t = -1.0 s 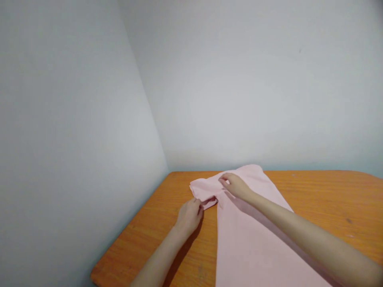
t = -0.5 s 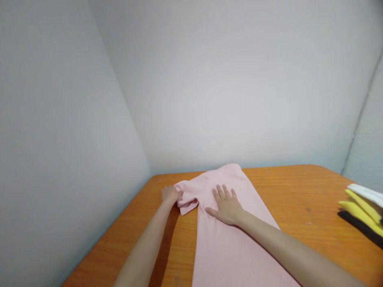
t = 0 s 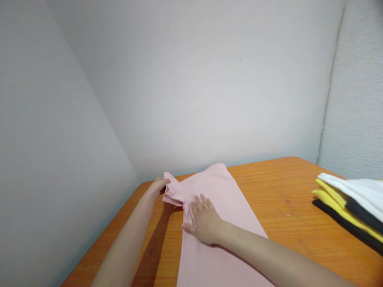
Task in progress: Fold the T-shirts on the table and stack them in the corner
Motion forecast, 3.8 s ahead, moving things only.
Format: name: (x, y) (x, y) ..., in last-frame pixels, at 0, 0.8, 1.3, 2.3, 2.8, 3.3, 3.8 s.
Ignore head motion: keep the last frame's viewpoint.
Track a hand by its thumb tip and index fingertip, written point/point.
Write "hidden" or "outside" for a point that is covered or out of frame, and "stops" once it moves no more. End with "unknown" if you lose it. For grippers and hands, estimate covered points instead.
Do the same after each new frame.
pink T-shirt: hidden (226, 235) (228, 269) (228, 269) (234, 278) outside (236, 272)
right hand: (183, 226)/(191, 203) outside/(169, 253) outside outside unknown

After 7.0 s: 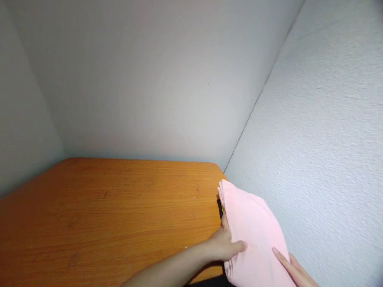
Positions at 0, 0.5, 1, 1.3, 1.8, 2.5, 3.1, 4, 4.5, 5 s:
pink T-shirt: (254, 235) (177, 208) (89, 178) (31, 158) outside stops
black T-shirt with white logo: (220, 209) (171, 181) (115, 149) (79, 129) (70, 162) (138, 207) (149, 210) (146, 257) hidden hidden
yellow T-shirt: hidden hidden hidden (65, 113) (57, 162) stops
white T-shirt: hidden hidden hidden (45, 138) (28, 191) stops
black folded T-shirt: hidden hidden hidden (58, 133) (35, 183) stops

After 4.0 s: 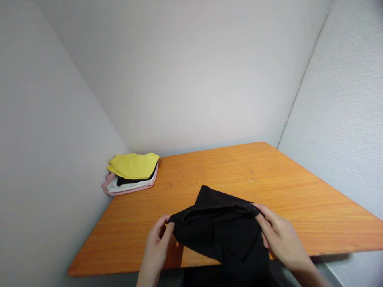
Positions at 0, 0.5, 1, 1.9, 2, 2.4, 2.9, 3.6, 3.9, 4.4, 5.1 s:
black T-shirt with white logo: (224, 231) hidden hidden (224, 200) (223, 199) (224, 207) (224, 207) (221, 208) (226, 207) (228, 204) (200, 217)

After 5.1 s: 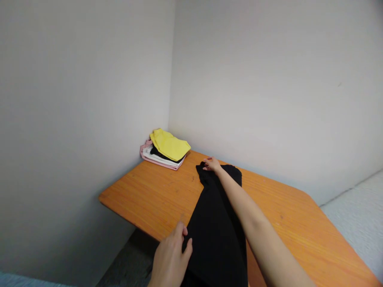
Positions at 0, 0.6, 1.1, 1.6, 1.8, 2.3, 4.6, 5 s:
black T-shirt with white logo: (217, 223) (226, 217) (220, 210) (220, 214) (223, 212) (227, 212) (237, 240) (237, 240)
left hand: (185, 239)/(186, 237) (195, 225)/(192, 220) (201, 170)/(196, 168) (211, 164)/(207, 162) (222, 171)/(219, 168) (228, 184)/(225, 175) unknown
right hand: (204, 159)/(206, 159) (210, 185)/(216, 177) (207, 187)/(215, 177) (203, 194)/(208, 182) (198, 207)/(204, 190) (189, 221)/(195, 201) outside/(254, 278) outside

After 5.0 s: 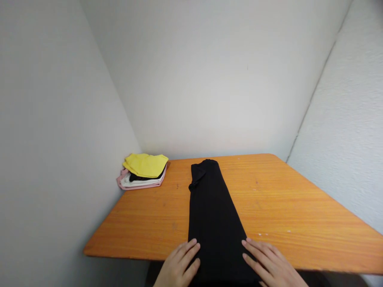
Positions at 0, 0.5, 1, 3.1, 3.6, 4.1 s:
black T-shirt with white logo: (214, 219) (217, 223) (218, 222) (305, 202) stops
yellow T-shirt: (146, 165) (146, 165) (146, 165) (146, 165) (143, 161) (206, 227)
left hand: (194, 264)/(202, 260) (187, 240)/(189, 230) (205, 200)/(203, 189) (174, 186)/(171, 181) (164, 168)/(162, 165) (210, 268)/(201, 275)
right hand: (263, 269)/(242, 257) (267, 249)/(260, 245) (224, 193)/(225, 184) unknown

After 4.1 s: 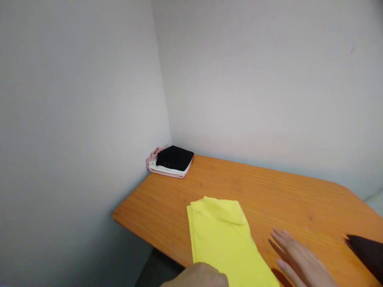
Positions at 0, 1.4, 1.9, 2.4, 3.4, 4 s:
yellow T-shirt: (226, 243) (249, 286) (250, 225) (251, 184) (245, 229) (249, 244)
left hand: outside (193, 252)/(194, 241) unknown
right hand: (275, 263)/(268, 237) outside/(341, 285) unknown

